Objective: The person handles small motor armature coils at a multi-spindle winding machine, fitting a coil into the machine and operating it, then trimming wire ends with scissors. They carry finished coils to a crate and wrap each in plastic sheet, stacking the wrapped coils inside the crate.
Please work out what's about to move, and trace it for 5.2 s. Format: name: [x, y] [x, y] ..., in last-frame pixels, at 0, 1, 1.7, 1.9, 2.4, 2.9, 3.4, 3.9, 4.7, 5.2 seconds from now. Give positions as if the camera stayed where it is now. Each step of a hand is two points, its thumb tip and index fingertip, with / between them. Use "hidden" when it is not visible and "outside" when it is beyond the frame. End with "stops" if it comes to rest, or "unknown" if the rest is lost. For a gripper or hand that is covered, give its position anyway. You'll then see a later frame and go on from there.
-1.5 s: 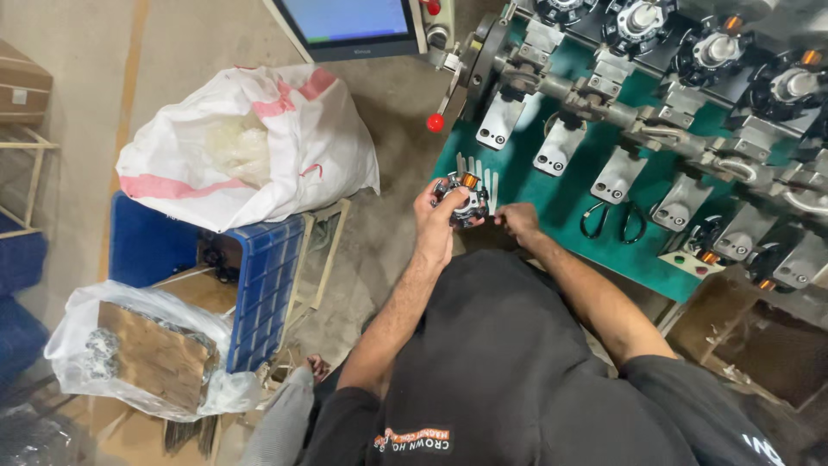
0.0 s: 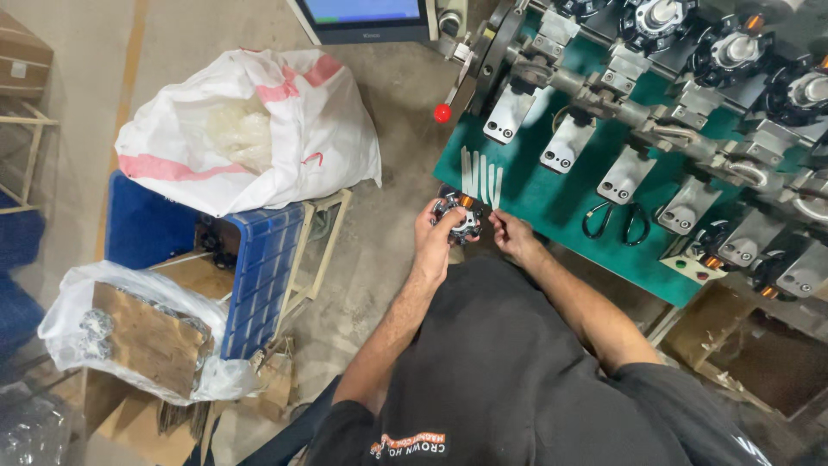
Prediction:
black stator with copper coil: [457, 217] [526, 244] [545, 205] [556, 199] [573, 190] stops
black stator with copper coil: [712, 246] [712, 246] [712, 246] [712, 246] [747, 266] [681, 248] [633, 245] [642, 210] [496, 183] [531, 184]
white tape strip: [497, 188] [562, 272] hidden hidden hidden hidden hidden hidden hidden hidden
white tape strip: [490, 181] [490, 181] [490, 181] [490, 181] [490, 181] [490, 181] [490, 181] [490, 181] [519, 169] [533, 188]
left hand: [460, 210]/[461, 207] [543, 284]/[567, 268] [574, 196]/[561, 198] [626, 219]/[616, 194] [797, 231]/[793, 219] [703, 270]/[714, 250] [667, 257]/[661, 236] [665, 212]/[657, 202] [516, 169]/[513, 168] [552, 187]/[558, 154]
right hand: [492, 198]/[489, 204] [584, 266]/[584, 263] [576, 203]/[578, 197] [625, 227]/[607, 227] outside/[767, 264] [725, 252]/[706, 255] [705, 265]/[699, 255] [682, 253]/[689, 241] [542, 167]/[536, 173] [581, 198]/[581, 208]

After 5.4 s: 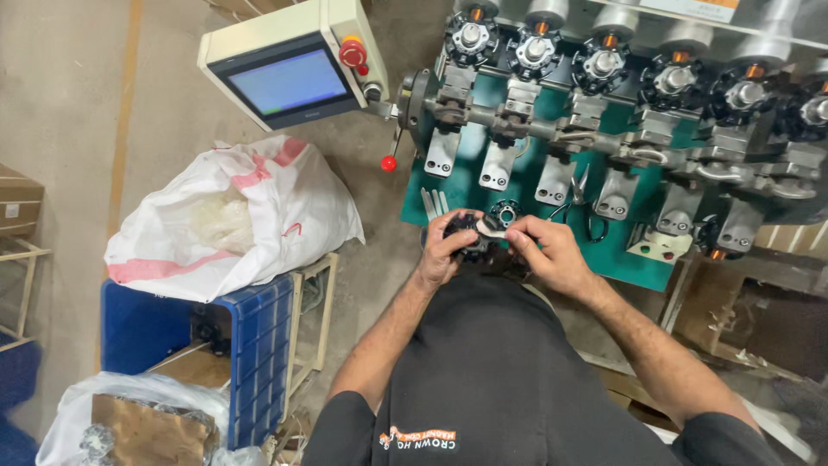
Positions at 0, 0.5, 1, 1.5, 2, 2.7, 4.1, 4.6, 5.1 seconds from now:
black stator with copper coil: [468, 237] [522, 244] [513, 214] stops
black stator with copper coil: [710, 238] [710, 238] [710, 238] [710, 238] [702, 250] [567, 246] [448, 225] [404, 252] [441, 249]
white tape strip: [489, 229] [532, 246] hidden hidden hidden hidden hidden hidden hidden
white tape strip: [444, 203] [444, 203] [444, 203] [444, 203] [444, 203] [444, 203] [444, 203] [444, 210] [468, 242]
left hand: [479, 239]/[484, 219] [551, 268]/[560, 213] [532, 205]/[527, 186] [654, 262]/[651, 233] [756, 220]/[730, 229] [576, 233]/[582, 234] [453, 220]/[450, 210] [407, 241]/[406, 237] [450, 254]/[442, 234]
right hand: [512, 238]/[512, 240] [569, 270]/[572, 245] [531, 216]/[538, 212] [734, 285]/[725, 276] [758, 238]/[727, 247] [610, 262]/[603, 255] [472, 259]/[471, 253] [435, 211]/[437, 218] [479, 259]/[487, 268]

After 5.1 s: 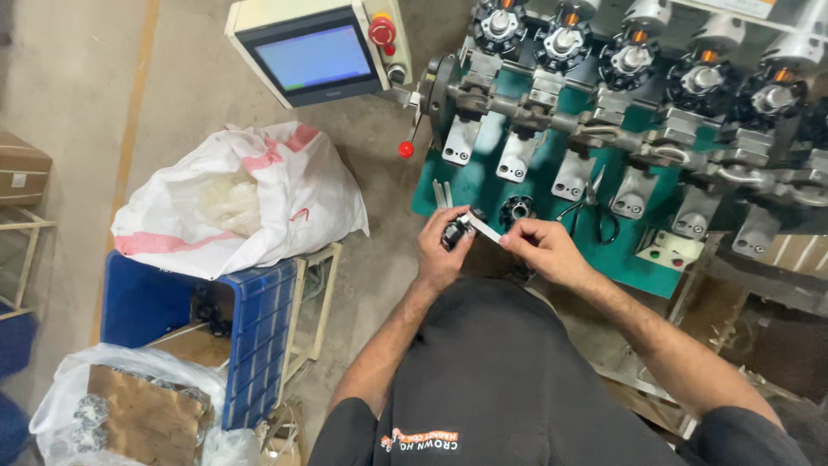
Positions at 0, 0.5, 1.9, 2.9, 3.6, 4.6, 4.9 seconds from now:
black stator with copper coil: [516, 216] hidden [580, 313] hidden hidden hidden hidden
black stator with copper coil: [517, 210] hidden [584, 319] hidden hidden hidden hidden
black stator with copper coil: [459, 230] [550, 250] [631, 348] hidden hidden hidden hidden
white tape strip: [484, 228] [528, 226] hidden hidden hidden hidden hidden
left hand: [471, 233]/[464, 211] [549, 260]/[555, 231] [563, 257]/[565, 256] [518, 251]/[512, 251] [357, 386]/[357, 383] [167, 339]/[167, 337] [202, 320]/[202, 319]
right hand: [502, 238]/[509, 249] [576, 269]/[578, 242] [638, 330]/[624, 322] [798, 445]/[794, 448] [407, 245]/[409, 248] [137, 310]/[144, 304] [203, 287]/[206, 283]

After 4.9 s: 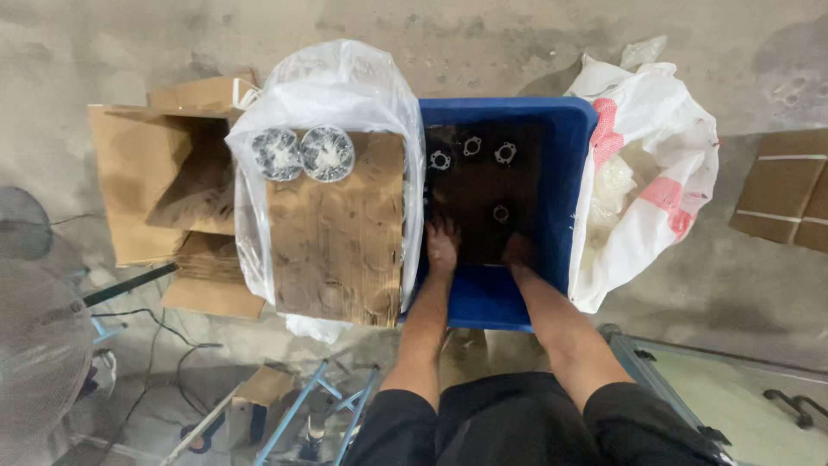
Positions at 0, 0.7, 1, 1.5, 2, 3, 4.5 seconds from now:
bare black stator core: [501, 214] [505, 237] hidden hidden hidden outside outside
bare black stator core: [506, 153] [506, 153] [506, 153] [501, 180] [498, 197] outside hidden
bare black stator core: [472, 146] [472, 146] [472, 146] [472, 146] [472, 146] [528, 276] outside
bare black stator core: [440, 159] [440, 159] [440, 159] [440, 159] [440, 159] [495, 271] outside
left hand: [452, 234]/[450, 228] [457, 229]/[457, 227] [471, 255]/[472, 251] [454, 206]/[448, 194] [448, 201]/[446, 179] [526, 350]/[559, 322] outside
right hand: [503, 234]/[508, 232] [489, 225]/[501, 221] [492, 217]/[503, 210] [495, 169]/[500, 155] [485, 194]/[492, 179] outside outside

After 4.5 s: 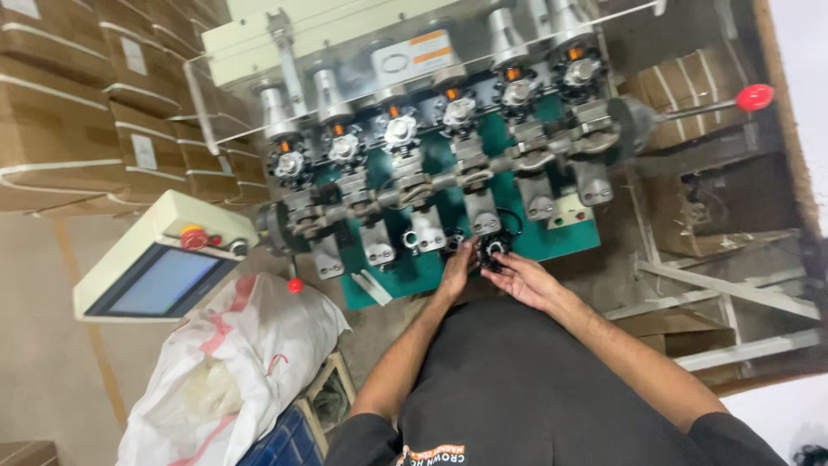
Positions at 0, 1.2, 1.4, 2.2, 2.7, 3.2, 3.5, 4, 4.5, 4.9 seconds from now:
bare black stator core: [494, 250] [588, 200] stops
bare black stator core: hidden hidden [493, 248] [542, 221] [543, 216] stops
bare black stator core: hidden hidden hidden [468, 255] [468, 255] [460, 253] [485, 248] [495, 230] stops
left hand: [473, 238]/[483, 229] [492, 245]/[471, 211] [497, 224]/[477, 220] [519, 193]/[563, 188] [525, 187]/[568, 190] [482, 249]/[469, 217] [500, 232]/[472, 232] [467, 207]/[505, 198] [439, 256]/[419, 216] [407, 267]/[403, 246]
right hand: [498, 253]/[491, 253] [534, 254]/[527, 257] [514, 247]/[509, 248] [544, 226]/[542, 225] [539, 227]/[542, 229] [541, 256]/[530, 252] [497, 259]/[492, 259] [497, 238]/[491, 236] [489, 267]/[483, 268] [425, 255]/[423, 259]

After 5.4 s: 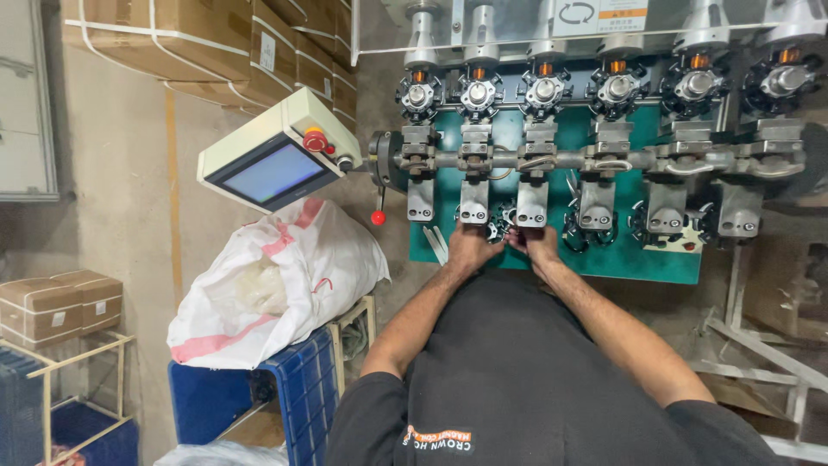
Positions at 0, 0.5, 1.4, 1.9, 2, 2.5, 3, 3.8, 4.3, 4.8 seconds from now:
bare black stator core: [471, 229] [502, 235] [533, 246] [525, 224] [527, 221] [524, 221] [532, 221] stops
bare black stator core: [499, 224] [558, 230] [558, 212] [558, 212] [558, 212] [558, 212] [557, 216] [474, 217] stops
bare black stator core: [466, 222] [466, 222] [466, 222] hidden hidden hidden hidden hidden [470, 231] [494, 243]
left hand: [504, 243]/[488, 207] [527, 234]/[511, 213] [498, 215]/[529, 210] [496, 197]/[534, 196] [504, 194]/[547, 194] [511, 184]/[544, 191] [562, 188]/[579, 186] [462, 186]/[497, 194] [482, 204]/[473, 202] [500, 224]/[497, 219]
right hand: [513, 213]/[509, 215] [556, 216]/[545, 217] [547, 256]/[548, 235] [532, 231]/[527, 231] [529, 231]/[529, 231] [541, 263]/[533, 256] [592, 246]/[575, 250] [470, 231]/[468, 229] [557, 270]/[548, 270] [497, 256]/[496, 256]

